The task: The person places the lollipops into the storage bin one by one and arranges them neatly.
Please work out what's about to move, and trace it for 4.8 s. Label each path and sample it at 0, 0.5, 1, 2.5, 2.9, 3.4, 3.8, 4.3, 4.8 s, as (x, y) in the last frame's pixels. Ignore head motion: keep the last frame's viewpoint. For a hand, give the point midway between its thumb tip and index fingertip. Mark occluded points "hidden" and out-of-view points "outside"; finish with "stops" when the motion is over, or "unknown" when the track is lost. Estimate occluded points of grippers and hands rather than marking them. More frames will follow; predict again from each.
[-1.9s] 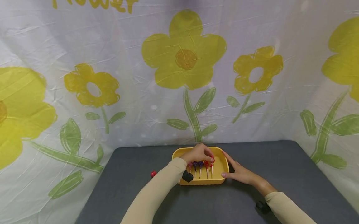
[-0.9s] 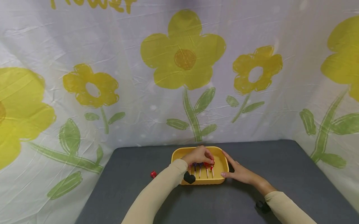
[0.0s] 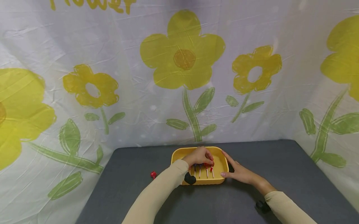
left hand: (210, 162) (210, 162) (209, 159) (162, 140) (153, 148) (150, 162) (149, 170) (150, 173) (151, 173)

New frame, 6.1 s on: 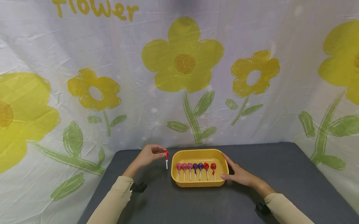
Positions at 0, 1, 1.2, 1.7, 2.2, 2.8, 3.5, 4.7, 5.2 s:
red lollipop: (167, 158) (194, 150) (198, 150) (205, 154) (208, 156) (212, 159) (216, 163) (219, 167) (219, 168)
left hand: (164, 153) (192, 146) (196, 146) (203, 150) (206, 151) (210, 154) (214, 159) (217, 162) (217, 163)

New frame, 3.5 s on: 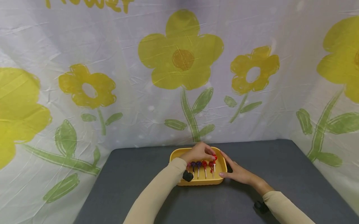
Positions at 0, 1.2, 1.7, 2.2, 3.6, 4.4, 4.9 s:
red lollipop: (215, 162) (217, 165) stops
left hand: (212, 157) (215, 160) (215, 161) stops

